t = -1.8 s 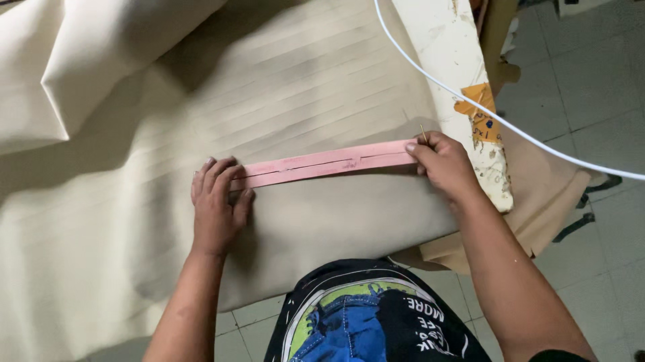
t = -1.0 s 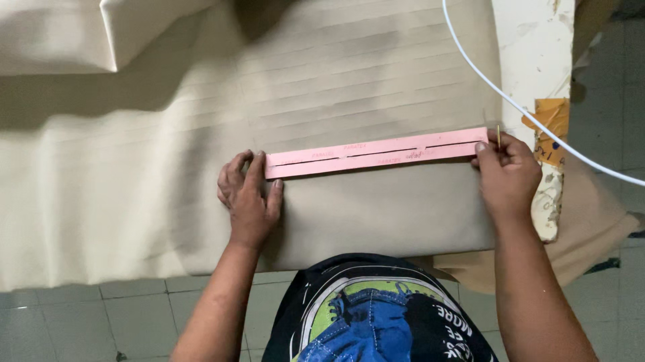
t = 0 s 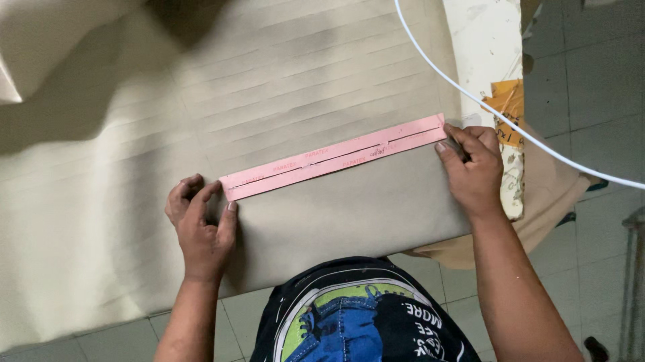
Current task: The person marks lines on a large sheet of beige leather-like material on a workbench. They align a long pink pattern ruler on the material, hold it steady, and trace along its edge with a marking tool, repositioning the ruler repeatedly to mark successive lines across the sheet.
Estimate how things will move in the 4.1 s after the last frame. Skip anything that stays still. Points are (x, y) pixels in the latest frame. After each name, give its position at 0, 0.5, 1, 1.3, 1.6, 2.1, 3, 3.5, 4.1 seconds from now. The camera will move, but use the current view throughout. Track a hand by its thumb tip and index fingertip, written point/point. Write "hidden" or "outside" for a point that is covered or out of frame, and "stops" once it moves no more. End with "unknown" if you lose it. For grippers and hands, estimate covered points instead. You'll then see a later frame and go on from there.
long pink pattern ruler: (334, 158) (327, 148) (320, 143) (329, 152) (338, 164) (322, 163) (326, 152) (326, 152) (321, 152)
thin gold marking tool: hidden hidden hidden (441, 129) (451, 142) (383, 161) (199, 228) (221, 215) hidden
left hand: (233, 207)/(220, 188) (221, 198)/(208, 180) (212, 189)/(202, 171) (233, 198)/(239, 184) (278, 184)/(312, 152) (243, 181)/(338, 154) (278, 164)/(335, 152) (282, 165)/(336, 152) (272, 173)/(329, 150)
right hand: (438, 147)/(447, 127) (432, 136)/(440, 117) (425, 136)/(431, 119) (430, 138)/(440, 125) (440, 148)/(449, 132) (372, 165)/(375, 165) (199, 220)/(197, 219) (211, 214)/(213, 206) (259, 201)/(258, 194)

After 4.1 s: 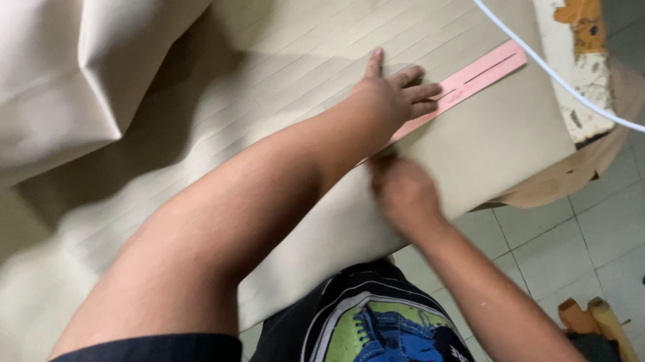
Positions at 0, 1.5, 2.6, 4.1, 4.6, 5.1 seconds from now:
long pink pattern ruler: (433, 109) (510, 55) (457, 103) (447, 114) (454, 109) (439, 116)
thin gold marking tool: hidden (587, 34) hidden (537, 73) (431, 136) (461, 131)
left hand: (382, 146)/(438, 105) (424, 115)/(496, 74) (414, 114)/(495, 71) (409, 119)/(479, 83) (396, 154)/(450, 98) (382, 164)/(434, 114)
right hand: (379, 177)/(378, 170) (575, 28)/(563, 35) (501, 92)/(494, 88) (525, 71)/(521, 73) (437, 131)/(434, 127) (456, 128)/(445, 129)

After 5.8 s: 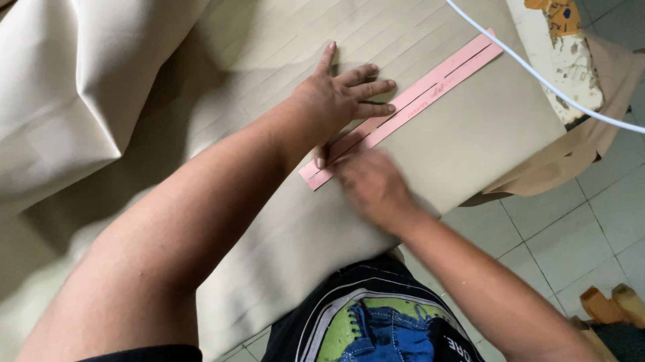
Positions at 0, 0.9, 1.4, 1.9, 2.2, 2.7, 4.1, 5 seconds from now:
long pink pattern ruler: (401, 110) (402, 104) (408, 106) (445, 112) (443, 137) (343, 111) (431, 120) (431, 117)
thin gold marking tool: hidden hidden hidden hidden (550, 81) hidden (549, 54) hidden
left hand: (315, 173)/(394, 114) (318, 168)/(395, 110) (350, 152)/(390, 109) (347, 192)/(369, 164) (357, 204)/(379, 175) (339, 181)/(329, 164) (342, 203)/(327, 184) (341, 199)/(322, 180)
right hand: (341, 180)/(335, 171) (333, 178)/(326, 170) (352, 179)/(349, 174) (500, 120)/(493, 112) (517, 79)/(522, 72) (452, 175)/(452, 164) (519, 69)/(523, 62) (515, 70)/(527, 49)

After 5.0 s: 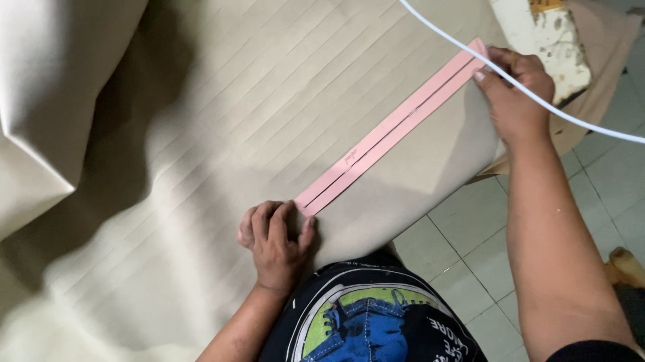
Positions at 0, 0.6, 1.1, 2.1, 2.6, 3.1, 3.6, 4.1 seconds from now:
long pink pattern ruler: (393, 131) (391, 131) (403, 121) (433, 100) (431, 103) (432, 105) (435, 107) (425, 122)
thin gold marking tool: hidden hidden hidden (531, 39) (544, 46) (531, 60) (538, 53) (441, 137)
left hand: (310, 220)/(289, 204) (300, 219)/(291, 204) (337, 185)/(389, 141) (355, 169)/(405, 126) (357, 168)/(415, 123) (360, 164)/(419, 126) (361, 163)/(423, 127) (334, 204)/(421, 136)
right hand: (477, 75)/(489, 52) (474, 78)/(484, 54) (487, 68)/(492, 53) (515, 36)/(506, 38) (530, 48)/(522, 54) (510, 69)/(505, 70) (520, 57)/(515, 59) (426, 146)/(424, 144)

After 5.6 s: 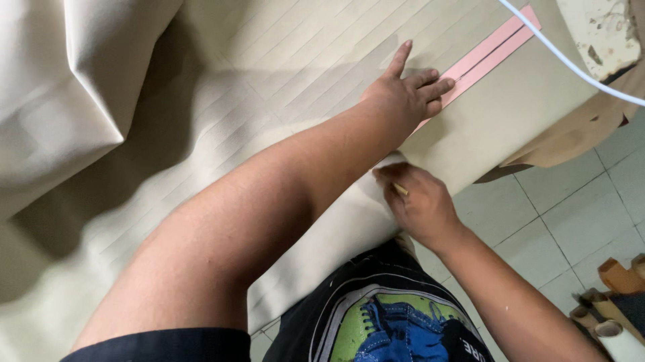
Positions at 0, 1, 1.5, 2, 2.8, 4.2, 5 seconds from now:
long pink pattern ruler: (456, 82) (446, 94) (445, 93) (444, 90) (469, 72) (461, 79) (485, 117)
thin gold marking tool: (397, 187) (361, 193) (501, 74) (536, 47) outside hidden (635, 32)
left hand: (390, 133)/(440, 103) (401, 108)/(453, 81) (384, 119)/(461, 70) (380, 128)/(449, 78) (402, 120)/(461, 79) (413, 106)/(450, 76) (378, 216)/(370, 188)
right hand: (386, 185)/(378, 175) (360, 190)/(355, 181) (488, 70)/(480, 73) (426, 123)/(425, 122) outside outside (584, 50)/(592, 40)

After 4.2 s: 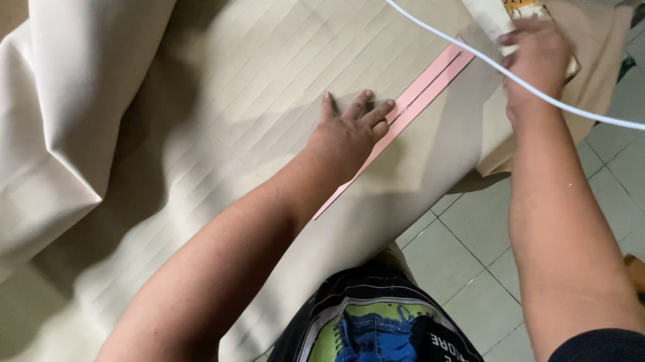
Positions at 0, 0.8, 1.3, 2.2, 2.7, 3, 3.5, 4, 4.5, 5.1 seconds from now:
long pink pattern ruler: (391, 123) (418, 153) (411, 150) (407, 147) (403, 146) (404, 145) (400, 148) (405, 150) (402, 150) (391, 154)
thin gold marking tool: hidden (534, 70) (527, 73) (522, 65) (514, 65) (514, 66) (506, 74) (435, 163) (360, 257) (331, 265)
left hand: (353, 150)/(383, 121) (336, 249)/(325, 225) (333, 244)/(314, 229) (334, 235)/(313, 222) (332, 234)/(312, 221) (331, 234)/(311, 222) (325, 231)/(311, 221) (347, 220)/(383, 182) (360, 213)/(381, 188) (345, 215)/(375, 187)
right hand: (518, 23)/(511, 6) (496, 86)/(502, 77) (489, 80)/(493, 76) (488, 78)/(494, 71) (483, 82)/(489, 68) (480, 83)/(489, 69) (475, 84)/(483, 74) (475, 86)/(481, 73) (347, 250)/(335, 237) (328, 255)/(311, 239)

